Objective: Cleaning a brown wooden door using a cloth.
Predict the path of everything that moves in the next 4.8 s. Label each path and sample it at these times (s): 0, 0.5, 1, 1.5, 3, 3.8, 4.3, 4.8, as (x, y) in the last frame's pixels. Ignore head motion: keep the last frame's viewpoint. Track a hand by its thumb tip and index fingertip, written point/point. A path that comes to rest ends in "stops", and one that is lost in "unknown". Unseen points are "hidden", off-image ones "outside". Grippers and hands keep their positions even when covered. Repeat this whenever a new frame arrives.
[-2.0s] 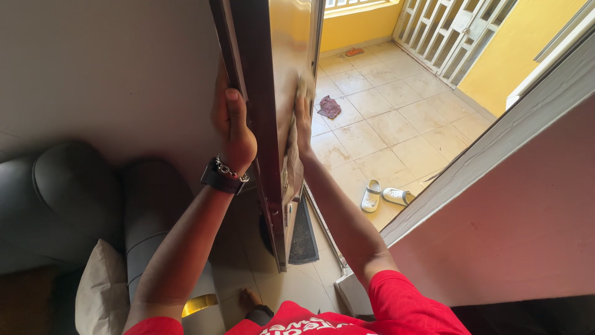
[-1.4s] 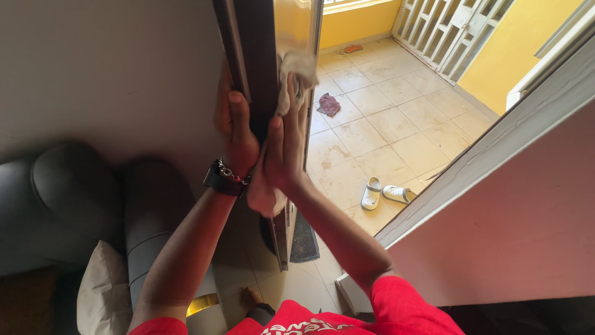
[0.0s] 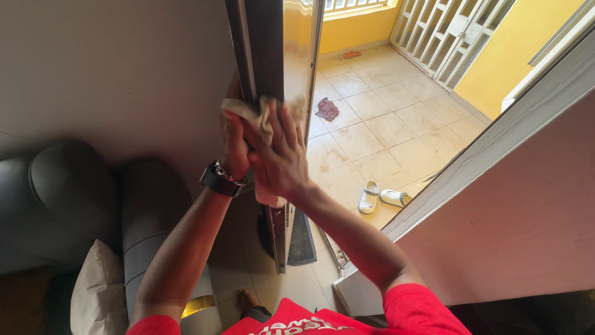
beige cleaning cloth: (264, 140) (282, 193) (284, 196) (284, 199) (286, 224) (273, 234) (287, 192) (296, 170)
dark brown wooden door: (274, 130) (290, 135) (288, 135) (289, 131) (287, 135) (288, 126) stops
left hand: (225, 120)/(251, 126) (261, 121)/(254, 70) (269, 122)/(252, 71) (280, 115)/(257, 77) stops
right hand: (250, 154)/(247, 127) (279, 201)/(273, 190) (283, 199)/(279, 193) (285, 200)/(287, 195) (280, 218)/(283, 212) (270, 211)/(276, 194) (309, 187)/(307, 184) (291, 185)/(306, 157)

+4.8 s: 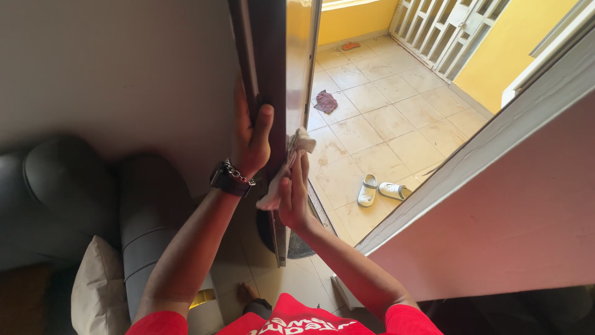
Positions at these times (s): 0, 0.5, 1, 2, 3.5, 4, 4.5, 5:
beige cleaning cloth: (288, 166) (303, 82) (292, 167) (274, 138) outside outside outside outside
dark brown wooden door: (279, 126) (279, 123) (279, 118) (302, 118) (365, 78) (375, 90) (385, 84) (379, 85)
left hand: (267, 110)/(245, 72) (268, 112)/(246, 72) (262, 118)/(239, 81) (266, 125)/(272, 96) (369, 20)/outside outside (321, 61)/(323, 30) (311, 80)/(313, 60)
right hand: (283, 181)/(299, 153) (307, 104)/(310, 65) (309, 140)/(312, 109) (277, 147)/(285, 114) (371, 117)/(422, 90) (404, 128)/(440, 100) (402, 128)/(441, 100) (397, 132)/(434, 104)

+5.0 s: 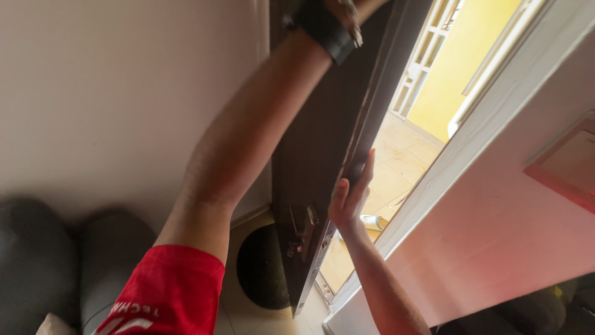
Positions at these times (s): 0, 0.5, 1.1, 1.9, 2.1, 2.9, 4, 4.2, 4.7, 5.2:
beige cleaning cloth: (328, 39) (321, 35) (390, 3) (384, 15) (316, 4) (315, 149) (307, 194) (300, 213) (300, 224) (298, 222)
dark brown wooden door: (325, 140) (328, 140) (313, 131) (310, 128) (307, 125) (319, 121) (329, 121) (330, 126) (325, 133) (322, 143)
left hand: (264, 137)/(263, 120) (347, 53)/(351, 38) outside (393, 19)/outside outside (330, 164)/(331, 135) (310, 202)/(311, 182) (302, 223)/(308, 207) (296, 222)/(300, 220) (293, 222)/(297, 219)
right hand: (346, 182)/(375, 154) (344, 177)/(374, 151) (328, 186)/(364, 158) (328, 177)/(371, 163) (327, 176)/(369, 162) (344, 185)/(384, 172) (339, 185)/(382, 174) (341, 187)/(385, 179) (335, 184)/(382, 177) (341, 191)/(385, 189)

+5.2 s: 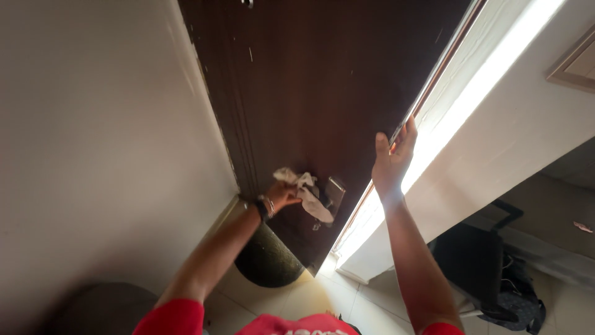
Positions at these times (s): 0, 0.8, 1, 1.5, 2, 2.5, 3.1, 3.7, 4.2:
beige cleaning cloth: (303, 193) (320, 188) (320, 192) (343, 182) (295, 134) (330, 98) (332, 104) (332, 102) (325, 58)
dark brown wooden door: (311, 102) (309, 96) (306, 98) (312, 97) (310, 85) (305, 80) (298, 87) stops
left hand: (299, 195)/(300, 190) (299, 180)/(305, 176) (320, 199)/(322, 188) (335, 187)/(332, 186) (291, 133)/(288, 134) (313, 96)/(322, 85) (320, 97)/(331, 92) (321, 94)/(333, 89) (313, 71)/(315, 57)
right hand: (379, 134)/(407, 114) (378, 129)/(415, 112) (378, 124)/(419, 117) (352, 193)/(353, 189) (346, 189)/(343, 193) (318, 184)/(316, 186) (321, 181)/(337, 187) (327, 186)/(323, 186) (316, 64)/(344, 53)

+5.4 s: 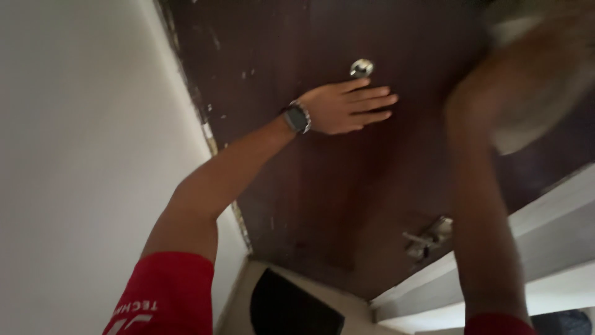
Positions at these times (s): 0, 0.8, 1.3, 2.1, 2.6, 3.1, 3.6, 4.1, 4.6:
beige cleaning cloth: (530, 88) (456, 94) (429, 76) (461, 92) (344, 57) (342, 103) (389, 121) (431, 104) (420, 47)
left hand: (361, 128)/(392, 113) (334, 119)/(360, 108) (391, 122)/(419, 96) (427, 109)/(463, 94) (333, 60)/(355, 47) (330, 118)/(350, 98) (383, 146)/(405, 124) (420, 135)/(448, 107) (338, 94)/(354, 57)
right hand: (485, 59)/(526, 30) (424, 88)/(415, 63) (413, 97)/(419, 93) (336, 133)/(358, 111) (445, 115)/(474, 101) (423, 125)/(430, 122) (408, 139)/(414, 130) (396, 133)/(436, 111) (400, 72)/(429, 35)

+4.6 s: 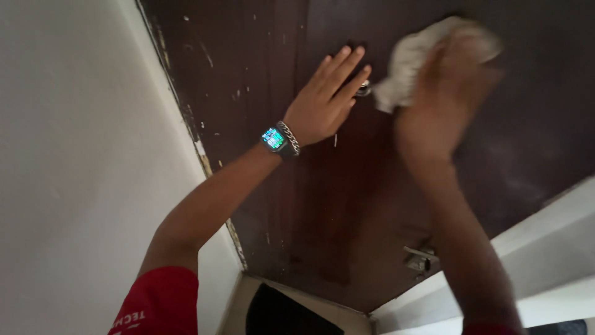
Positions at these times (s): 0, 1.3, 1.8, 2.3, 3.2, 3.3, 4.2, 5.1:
beige cleaning cloth: (430, 61) hidden hidden hidden outside outside (496, 225) (522, 244)
left hand: (351, 103)/(368, 69) (314, 84)/(297, 46) (316, 82)/(301, 46) (314, 79)/(305, 44) (461, 143)/(493, 117) (465, 142)/(495, 113) (459, 137)/(479, 108) (441, 121)/(461, 92)
right hand: (410, 83)/(438, 50) outside outside unknown

